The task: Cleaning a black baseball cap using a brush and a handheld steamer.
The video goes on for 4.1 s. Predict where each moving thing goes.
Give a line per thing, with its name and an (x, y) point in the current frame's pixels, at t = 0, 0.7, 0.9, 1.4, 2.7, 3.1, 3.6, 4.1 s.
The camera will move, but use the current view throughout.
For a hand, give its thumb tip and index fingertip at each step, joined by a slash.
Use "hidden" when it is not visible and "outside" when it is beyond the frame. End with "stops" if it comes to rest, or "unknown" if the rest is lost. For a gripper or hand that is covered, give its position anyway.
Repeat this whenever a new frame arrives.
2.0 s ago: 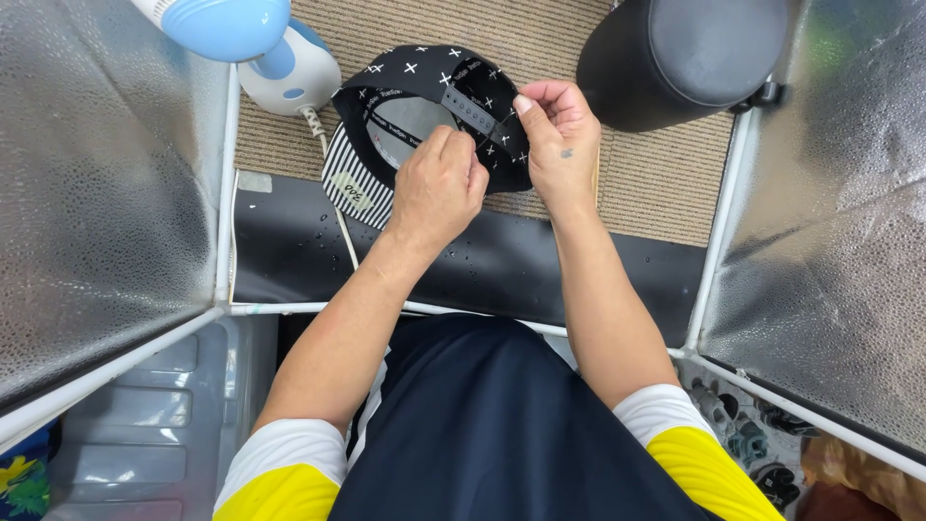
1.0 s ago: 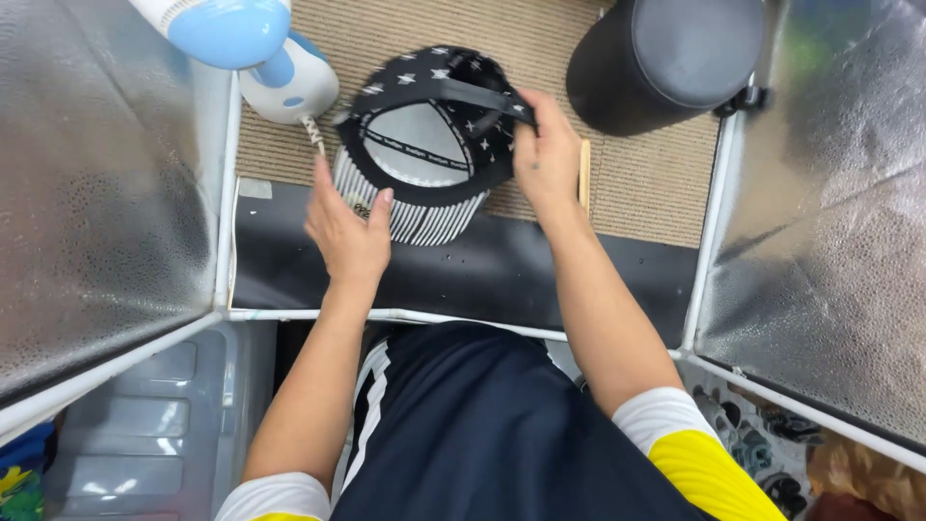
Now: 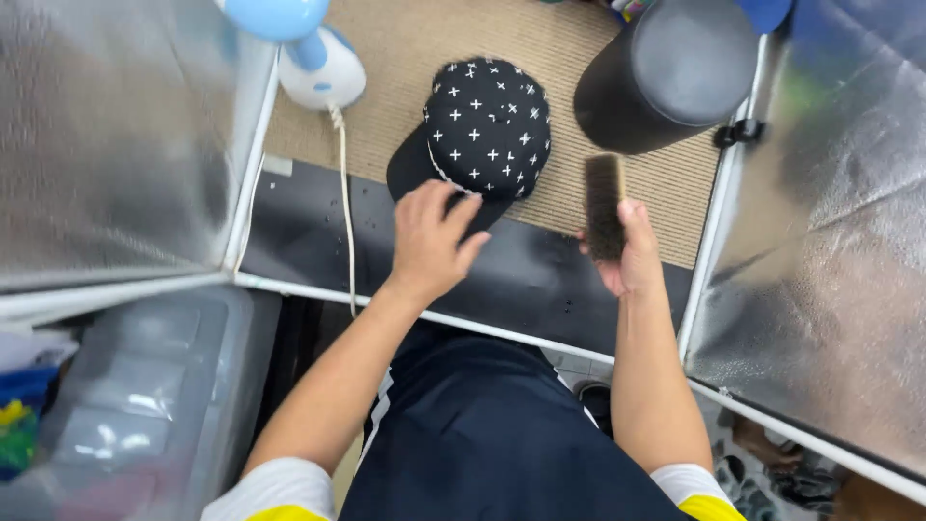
black baseball cap with white crosses: (475, 142) (474, 142) (474, 142) (492, 157) (541, 100) (547, 114) (541, 104) (538, 104)
wooden bristle brush: (605, 207) (493, 78) (614, 168) (633, 185) stops
left hand: (484, 226)/(470, 193) (445, 231)/(444, 197) (450, 196)/(437, 179) (480, 106)/(457, 115) (499, 30)/(483, 44) (505, 47)/(489, 50) outside/(524, 4) (508, 22)/(520, 8)
right hand: (614, 203)/(616, 196) (514, 150)/(523, 134) (627, 201)/(630, 202) (561, 164)/(543, 177) (618, 87)/(625, 86) (618, 78)/(609, 75) (619, 34)/(618, 62) (615, 66)/(618, 58)

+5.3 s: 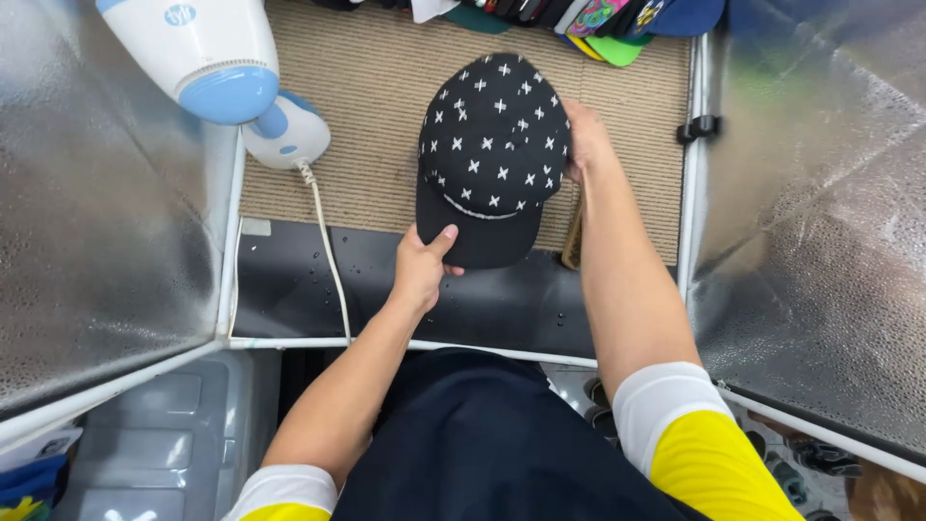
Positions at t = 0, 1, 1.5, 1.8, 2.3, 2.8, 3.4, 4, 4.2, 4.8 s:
black baseball cap with white crosses: (489, 159) (486, 155) (490, 153) (490, 155) (492, 164) (493, 152) (488, 160) (484, 153) (479, 152) (494, 140)
wooden bristle brush: (573, 236) (573, 236) (573, 236) (573, 236) (573, 236) (573, 236) (628, 195) (656, 203) (656, 203) (654, 191)
white and blue handheld steamer: (236, 91) (236, 91) (236, 91) (236, 91) (236, 91) (236, 91) (234, 91) (323, 121) (353, 101) (264, 78)
left hand: (452, 222)/(445, 222) (437, 224)/(426, 218) (433, 111)/(449, 108) (437, 76)/(428, 101) (442, 83)/(430, 112) (456, 72)/(451, 55) (290, 102)/(250, 100) (351, 170)/(319, 138) (360, 154)/(337, 118) (303, 94)/(287, 82)
right hand: (538, 107)/(538, 111) (498, 49)/(513, 66) (565, 121)/(555, 110) (559, 115)/(551, 130) (569, 128)/(569, 140) (559, 74)/(546, 66) (621, 202)/(646, 175) (495, 156)/(519, 103) (494, 115)/(525, 68) (624, 213)/(671, 180)

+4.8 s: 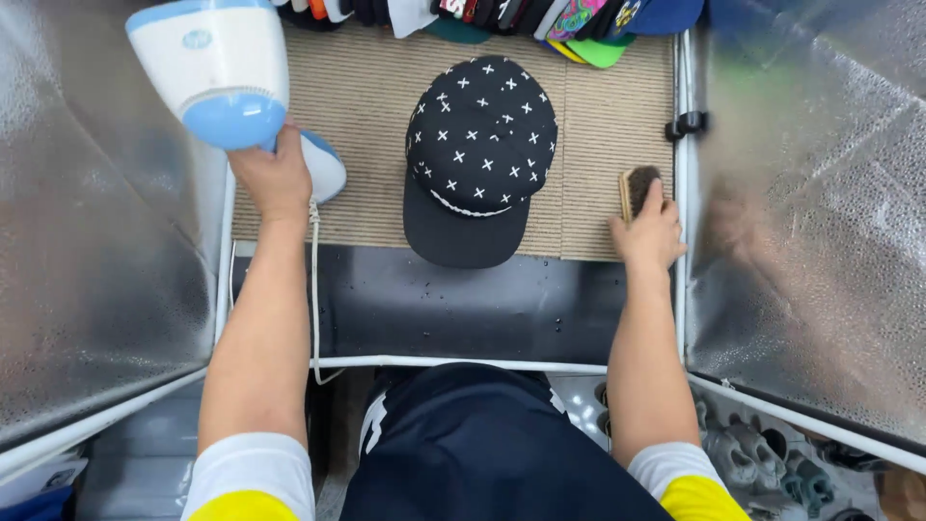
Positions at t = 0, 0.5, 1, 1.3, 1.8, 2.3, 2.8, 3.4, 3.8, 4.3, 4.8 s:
wooden bristle brush: (639, 197) (585, 162) (498, 110) (559, 48) (568, 140) (503, 59) (564, 152) (553, 154) (562, 172) (554, 90) (480, 83)
white and blue handheld steamer: (240, 113) (253, 142) stops
left hand: (284, 124)/(267, 113) (319, 180)/(258, 176) (433, 221)/(430, 214) (433, 220)/(428, 211) (433, 225)/(422, 215) (513, 206)/(497, 167) (515, 211)/(502, 167) (514, 213)/(502, 168) (515, 211)/(502, 168) (514, 206)/(498, 165) (544, 138)/(483, 66)
right hand: (613, 220)/(658, 183) (619, 171)/(628, 127) (502, 153)/(496, 112) (552, 65)/(567, 30) (547, 105)/(544, 97) (515, 76)/(517, 40) (550, 134)/(542, 132) (543, 186)/(573, 148) (564, 170)/(576, 161) (562, 96)/(548, 94) (482, 166)/(517, 106)

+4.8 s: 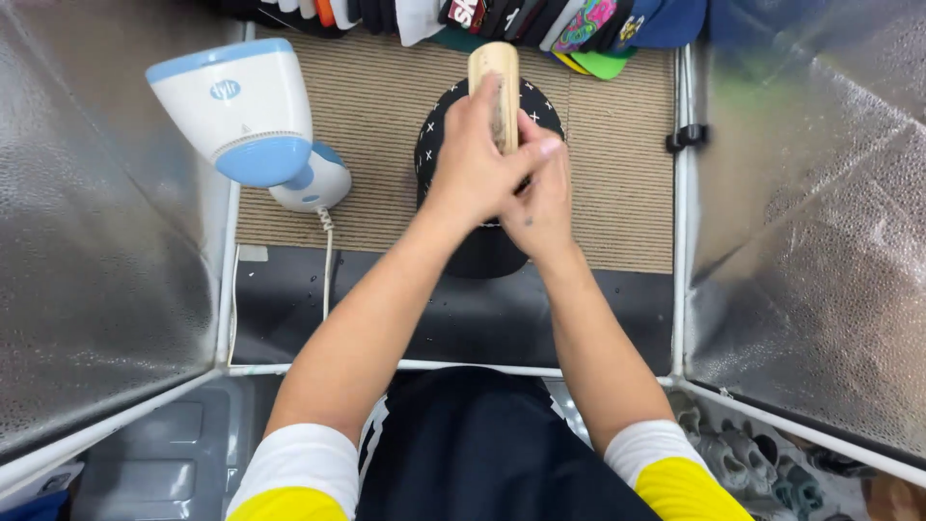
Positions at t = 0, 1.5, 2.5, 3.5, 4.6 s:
wooden bristle brush: (495, 95) (409, 151) (453, 129) (506, 124) (538, 98)
left hand: (552, 148)/(492, 76) (407, 148)/(398, 150) (470, 166)/(447, 122) (504, 161)/(513, 116) (534, 115)/(540, 90)
right hand: (489, 174)/(525, 116) (499, 186)/(506, 170) (523, 125)/(525, 127) (504, 170)/(510, 156) (508, 179)/(514, 163)

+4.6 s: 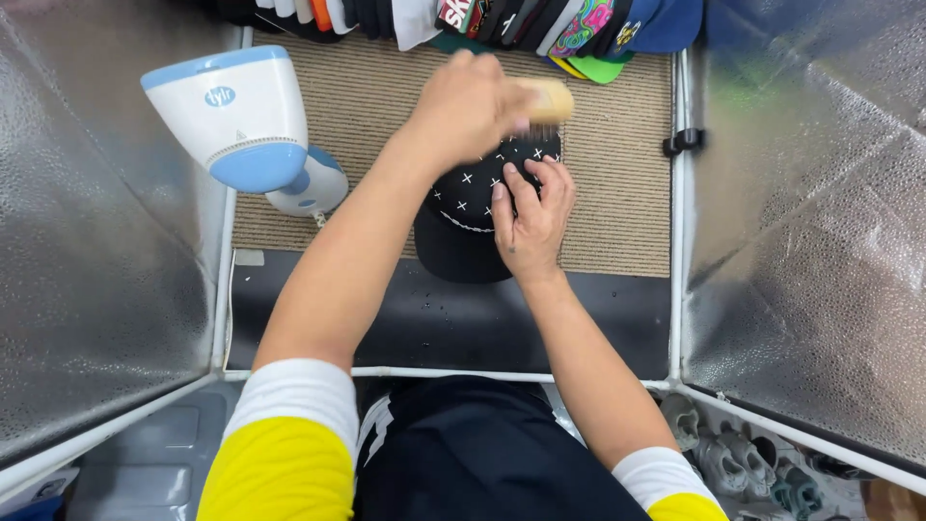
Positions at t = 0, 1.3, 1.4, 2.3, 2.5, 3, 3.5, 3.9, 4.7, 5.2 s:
wooden bristle brush: (532, 103) (445, 73) (418, 74) (396, 178) (492, 154) (474, 112) (509, 111) (555, 172) (446, 286) (546, 253)
left hand: (528, 120)/(535, 95) (447, 86)/(437, 65) (429, 94)/(415, 69) (419, 197)/(363, 165) (504, 198)/(459, 159) (497, 217)/(476, 182) (472, 152)/(464, 151) (471, 127)/(475, 99) (473, 117)/(478, 84) (471, 114)/(480, 85)
right hand: (502, 185)/(508, 168) (503, 184)/(506, 170) (501, 184)/(505, 170) (502, 182)/(510, 172) (492, 186)/(499, 148) (486, 148)/(471, 114) (515, 140)/(523, 104) (557, 187)/(582, 155) (447, 310)/(452, 280) (540, 279)/(558, 254)

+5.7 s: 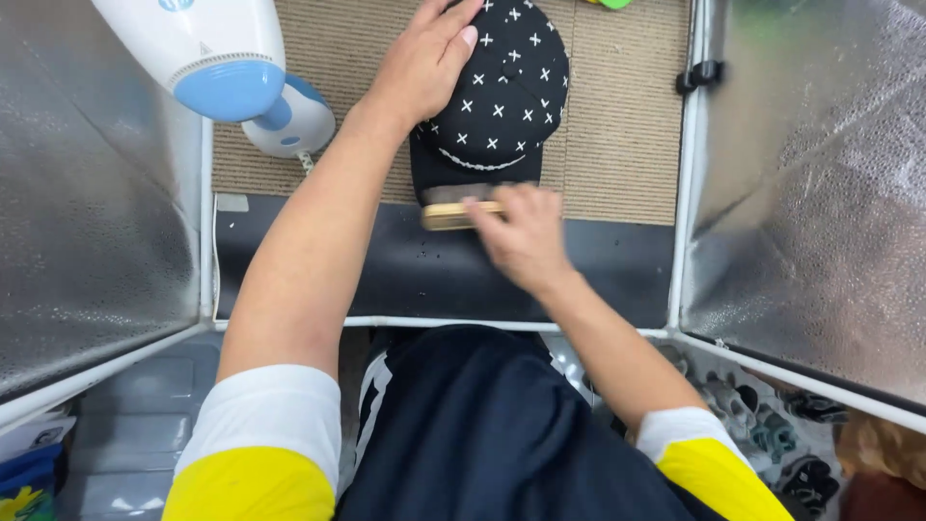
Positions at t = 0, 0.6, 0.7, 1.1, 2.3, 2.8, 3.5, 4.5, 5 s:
wooden bristle brush: (466, 208) (546, 168) (590, 156) (603, 149) (497, 118) (436, 193) (529, 170) (522, 158) (592, 156)
right hand: (479, 209)/(466, 204) (567, 182)/(566, 163) (600, 179)/(613, 140) (597, 171)/(633, 134) (484, 166)/(536, 97) (443, 211)/(436, 182) (535, 156)/(556, 180) (532, 175)/(541, 152) (575, 177)/(609, 154)

